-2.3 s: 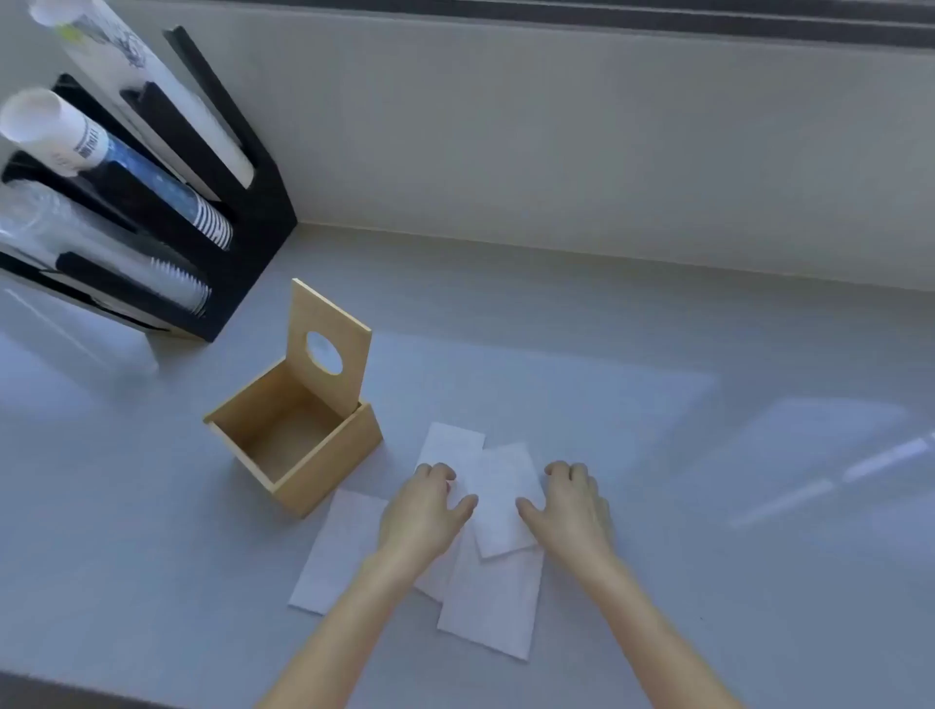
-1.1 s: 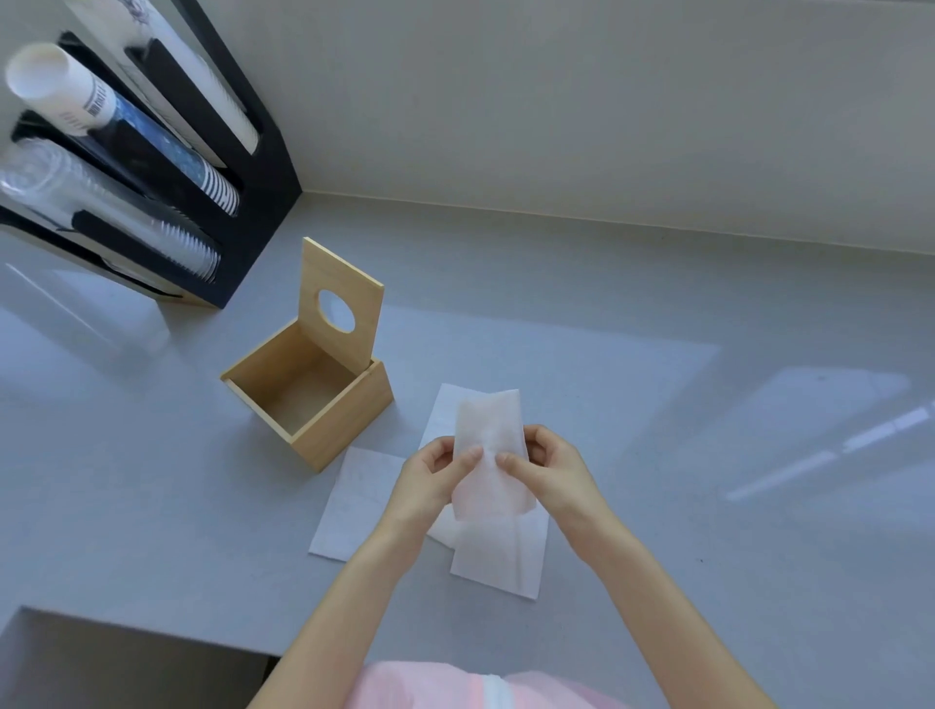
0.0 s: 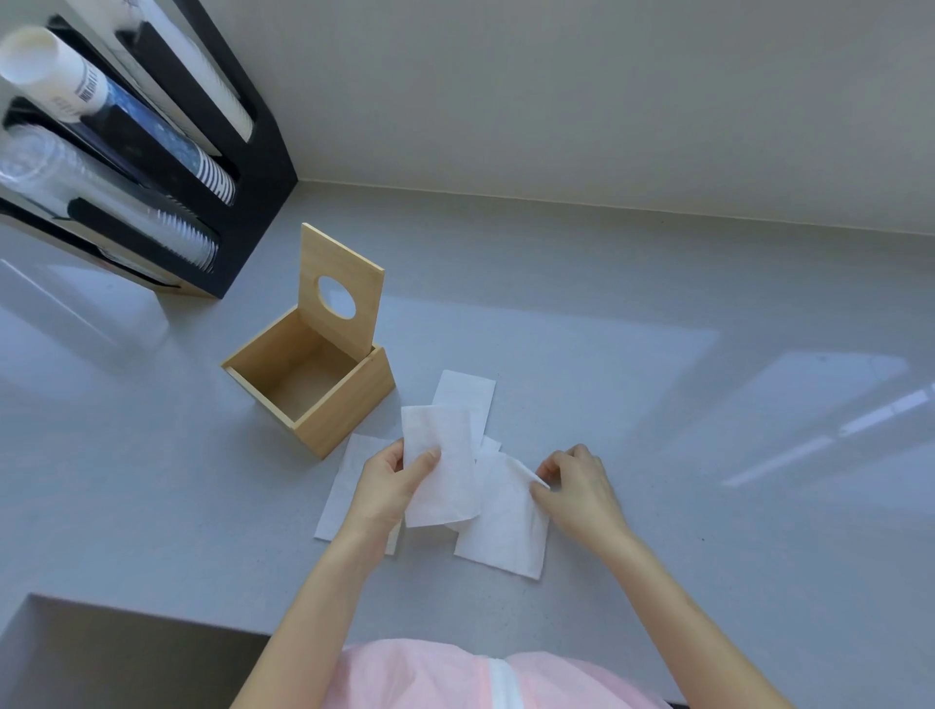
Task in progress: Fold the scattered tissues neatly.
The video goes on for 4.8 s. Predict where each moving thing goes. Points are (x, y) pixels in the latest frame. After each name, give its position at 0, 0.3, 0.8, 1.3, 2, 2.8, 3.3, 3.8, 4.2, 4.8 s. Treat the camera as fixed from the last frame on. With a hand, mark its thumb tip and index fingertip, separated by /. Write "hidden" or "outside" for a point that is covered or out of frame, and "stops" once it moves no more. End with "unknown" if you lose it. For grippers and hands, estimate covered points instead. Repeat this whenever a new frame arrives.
white tissue: (505, 517) (522, 483) (484, 480) (488, 481) (462, 482) (397, 475) (394, 475) hidden hidden hidden
white tissue: (465, 398) (465, 398) (465, 398) (465, 398) (465, 398) (458, 412) (448, 381) (390, 448) (383, 472) (374, 474)
left hand: (436, 445)/(446, 447) (424, 442)/(441, 444) (458, 450)/(487, 456) (441, 433)/(483, 452) (440, 467)/(458, 466) (382, 453)/(399, 455) (377, 454)/(395, 452) (364, 435)/(393, 446) (369, 440)/(396, 453) (370, 453)/(388, 457)
right hand: (539, 476)/(537, 475) (540, 450)/(546, 454) (497, 433)/(489, 432) (506, 434)/(497, 420) (483, 428)/(477, 424) (482, 410)/(489, 388) (473, 381)/(473, 373) (407, 448)/(400, 432) (398, 471)/(391, 451) (433, 436)/(433, 433)

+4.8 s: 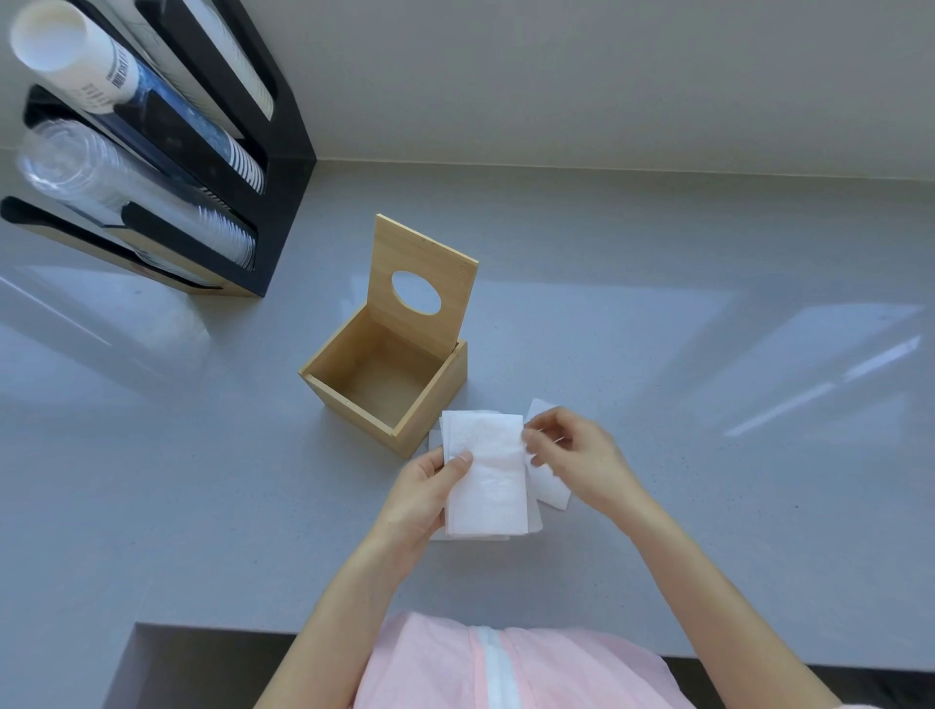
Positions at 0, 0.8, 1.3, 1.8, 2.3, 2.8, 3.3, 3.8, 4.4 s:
white tissue: (549, 465) (555, 460) (502, 482) (490, 494) (459, 531) (345, 587) (304, 617) (333, 629) hidden
white tissue: (473, 512) (473, 512) (473, 512) (473, 512) (473, 512) (473, 512) (445, 505) (454, 503) (408, 578)
left hand: (472, 452)/(492, 455) (464, 455)/(485, 460) (466, 449)/(494, 459) (469, 452)/(497, 463) (463, 481)/(488, 481) (382, 512)/(408, 503) (366, 519)/(393, 511) (396, 519)/(417, 512) (407, 514)/(441, 514)
right hand: (530, 428)/(529, 425) (574, 431)/(565, 413) (510, 444)/(506, 427) (504, 453)/(506, 449) (490, 462)/(496, 462) (482, 468)/(506, 426) (489, 471)/(491, 444) (504, 441)/(494, 426) (456, 504)/(454, 499)

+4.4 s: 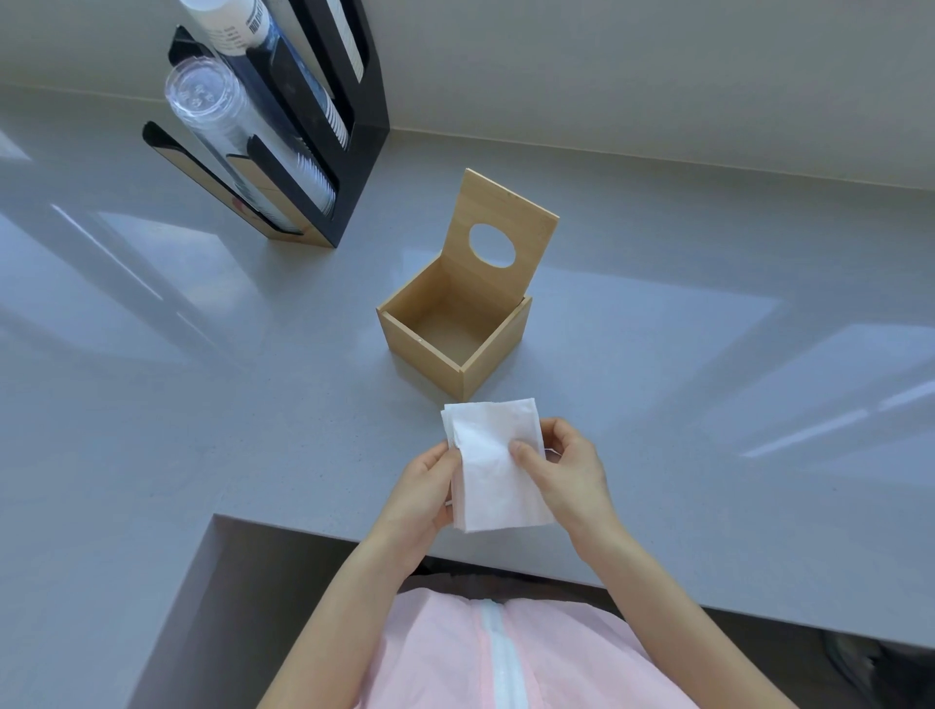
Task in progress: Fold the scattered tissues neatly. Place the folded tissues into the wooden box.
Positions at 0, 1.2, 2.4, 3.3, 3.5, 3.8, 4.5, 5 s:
white tissue: (498, 463) (467, 448) (445, 389) (437, 311) (452, 325) (468, 336) (478, 346) (475, 349)
wooden box with hinged lid: (456, 320) (456, 320) (456, 320) (457, 320) (464, 331) (478, 340) stops
left hand: (469, 443)/(500, 445) (450, 433)/(469, 423) (401, 360)/(406, 349) (399, 279)/(404, 278) (409, 299)/(413, 300) (423, 314)/(425, 313) (428, 334)/(438, 325) (445, 328)/(442, 305)
right hand: (515, 439)/(515, 434) (500, 429)/(509, 416) (490, 376)/(485, 371) (481, 308)/(479, 315) (499, 311)/(499, 316) (514, 314)/(516, 318) (526, 320)/(514, 327) (511, 320)/(507, 329)

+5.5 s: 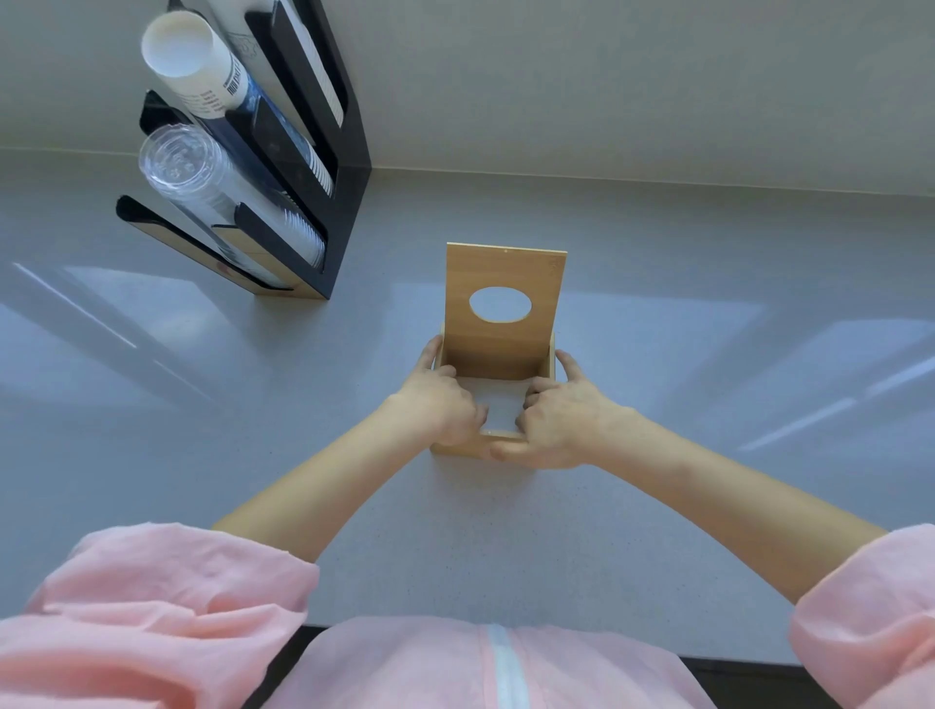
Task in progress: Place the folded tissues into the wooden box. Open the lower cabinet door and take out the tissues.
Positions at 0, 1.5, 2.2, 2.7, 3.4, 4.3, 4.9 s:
left hand: (476, 406)/(442, 423) (464, 570)/(439, 483) outside/(463, 692) outside/(458, 684) (495, 696)/(484, 625) outside/(488, 698) outside
right hand: (490, 442)/(547, 444) (528, 592)/(555, 494) outside/(582, 702) outside/(548, 706) (557, 695)/(560, 620) outside outside

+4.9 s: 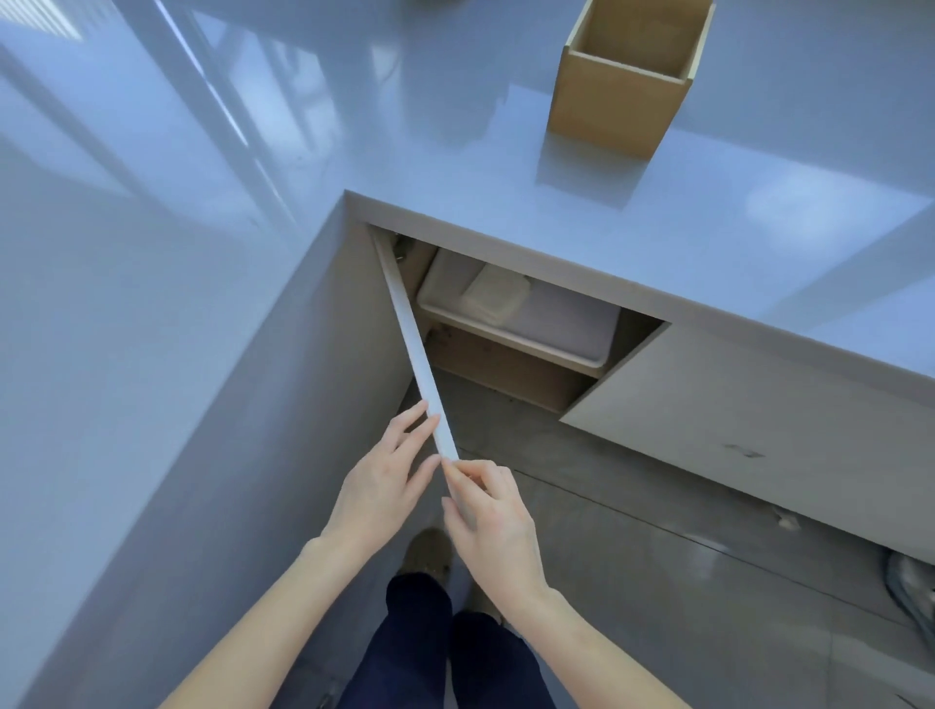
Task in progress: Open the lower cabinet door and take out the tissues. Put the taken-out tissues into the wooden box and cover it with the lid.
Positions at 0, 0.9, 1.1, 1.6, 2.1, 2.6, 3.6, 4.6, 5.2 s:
white cabinet door: (416, 358) (373, 386) (371, 383) (336, 324) stops
stack of white tissues: (494, 294) (494, 294) (494, 294) (494, 294) (494, 294) (494, 294) (497, 292) (443, 354) (479, 283)
left hand: (434, 454)/(434, 409) (332, 446)/(341, 398) (337, 441)/(339, 392) (419, 402)/(412, 344) (459, 361)/(449, 310) (472, 312)/(459, 282) (481, 289)/(476, 288) (434, 325)/(442, 324) (465, 201)/(469, 208)
right hand: (443, 504)/(438, 461) (306, 523)/(326, 467) (326, 499)/(341, 456) (457, 428)/(479, 371) (505, 381)/(521, 329) (516, 327)/(529, 299) (496, 299)/(497, 299) (469, 366)/(456, 346) (527, 257)/(524, 241)

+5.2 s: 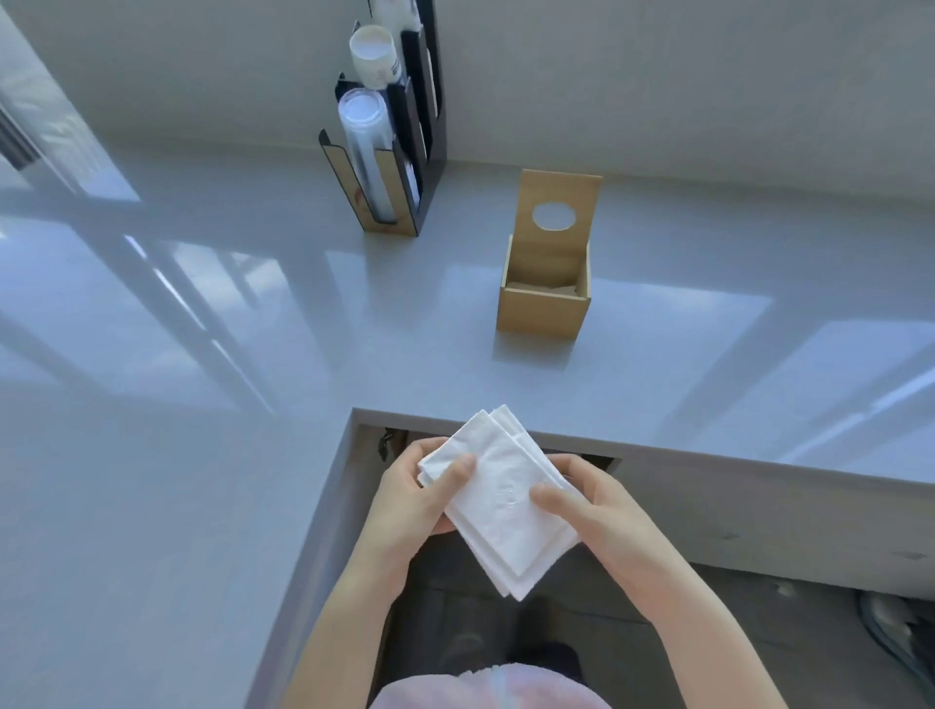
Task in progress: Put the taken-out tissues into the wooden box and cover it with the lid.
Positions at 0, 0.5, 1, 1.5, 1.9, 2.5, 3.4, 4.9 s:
wooden box with hinged lid: (545, 281) (545, 281) (545, 281) (545, 281) (545, 281) (545, 281) (545, 281) (547, 256)
stack of white tissues: (501, 501) (598, 307) (598, 256) (566, 232) (552, 252) (546, 269) (545, 283) (548, 251)
left hand: (481, 449)/(476, 439) (557, 302)/(555, 301) (553, 256)/(557, 260) (527, 231)/(522, 229) (520, 250)/(508, 257) (508, 271)/(514, 264) (512, 287)/(507, 290) (528, 226)/(528, 234)
right hand: (532, 482)/(522, 461) (608, 298)/(608, 288) (618, 267)/(621, 255) (595, 240)/(594, 235) (590, 251)/(588, 248) (582, 271)/(571, 259) (577, 286)/(573, 299) (580, 243)/(563, 237)

